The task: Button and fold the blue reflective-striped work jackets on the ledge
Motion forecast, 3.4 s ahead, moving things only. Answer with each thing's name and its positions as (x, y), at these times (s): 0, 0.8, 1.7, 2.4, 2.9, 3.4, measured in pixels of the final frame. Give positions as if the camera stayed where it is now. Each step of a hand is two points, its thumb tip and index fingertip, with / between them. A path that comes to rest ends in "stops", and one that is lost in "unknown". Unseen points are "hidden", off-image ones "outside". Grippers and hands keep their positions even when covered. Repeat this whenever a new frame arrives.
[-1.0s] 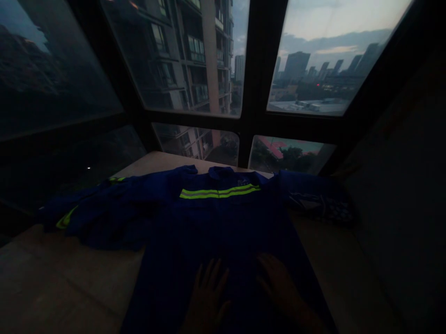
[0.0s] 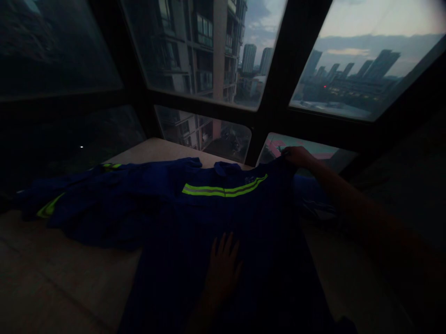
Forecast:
blue work jacket with reflective stripes: (223, 252) (224, 254) (220, 258) (217, 260) (220, 267) (217, 264)
left hand: (238, 262)/(241, 242) (238, 261)/(240, 242) (237, 260)/(239, 241) (236, 258)/(238, 240) (240, 243)/(236, 235) (249, 285)/(241, 266)
right hand: (285, 155)/(283, 154) (283, 185)/(281, 184) (273, 228)/(262, 218) (281, 231)/(277, 222) outside (297, 309)/(291, 286)

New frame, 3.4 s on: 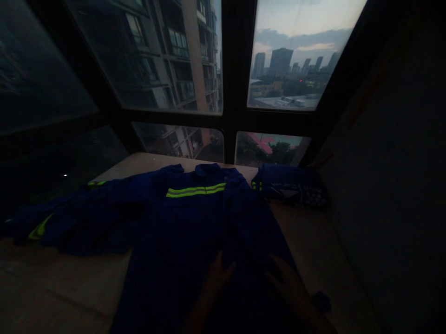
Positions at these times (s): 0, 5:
blue work jacket with reflective stripes: (202, 252) (195, 260)
left hand: (231, 264)/(225, 251) (241, 318)/(246, 297)
right hand: (268, 273)/(266, 258) (257, 236)/(257, 224)

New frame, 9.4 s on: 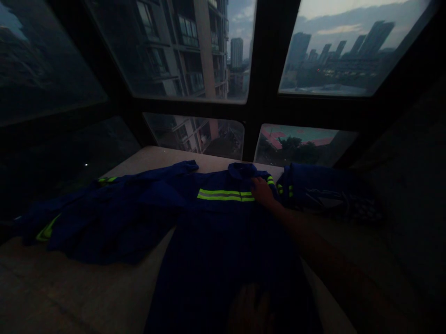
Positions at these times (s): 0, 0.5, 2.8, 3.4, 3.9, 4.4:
blue work jacket with reflective stripes: (230, 255) (231, 246) (229, 256) (227, 257) (232, 265) (236, 262)
left hand: (275, 322)/(273, 304) (278, 302)/(272, 271) unknown
right hand: (252, 187)/(251, 181) (254, 179)/(249, 178) (261, 237)/(256, 227) (261, 236)/(256, 226) (262, 236)/(256, 226) (262, 231)/(257, 222)

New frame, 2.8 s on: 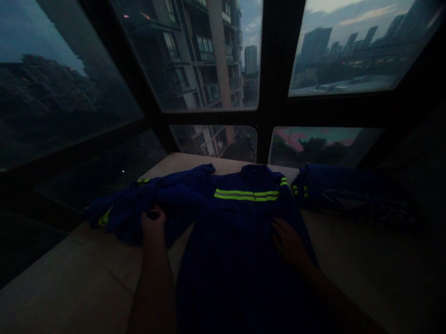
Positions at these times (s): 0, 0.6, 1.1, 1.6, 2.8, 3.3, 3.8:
blue work jacket with reflective stripes: (244, 250) (242, 251) (245, 254) (249, 254) (248, 257) (252, 263) (252, 259)

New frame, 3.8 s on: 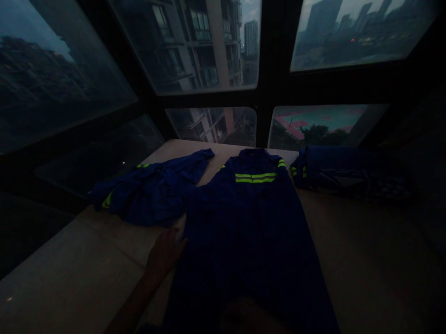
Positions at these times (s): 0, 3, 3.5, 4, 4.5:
blue work jacket with reflective stripes: (249, 234) (270, 240) (271, 243) (274, 253) (268, 219)
right hand: (223, 307)/(222, 320) (262, 230)/(253, 217) outside/(272, 331) outside unknown

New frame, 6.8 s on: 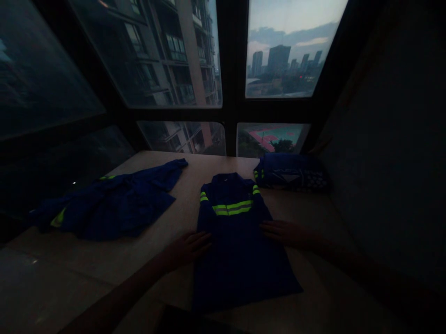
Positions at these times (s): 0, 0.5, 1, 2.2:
blue work jacket with reflective stripes: (238, 241) (239, 239) (230, 207) (244, 235)
right hand: (277, 236)/(262, 236) (270, 238)/(260, 233) (263, 201)/(260, 197) (283, 235)/(284, 227)

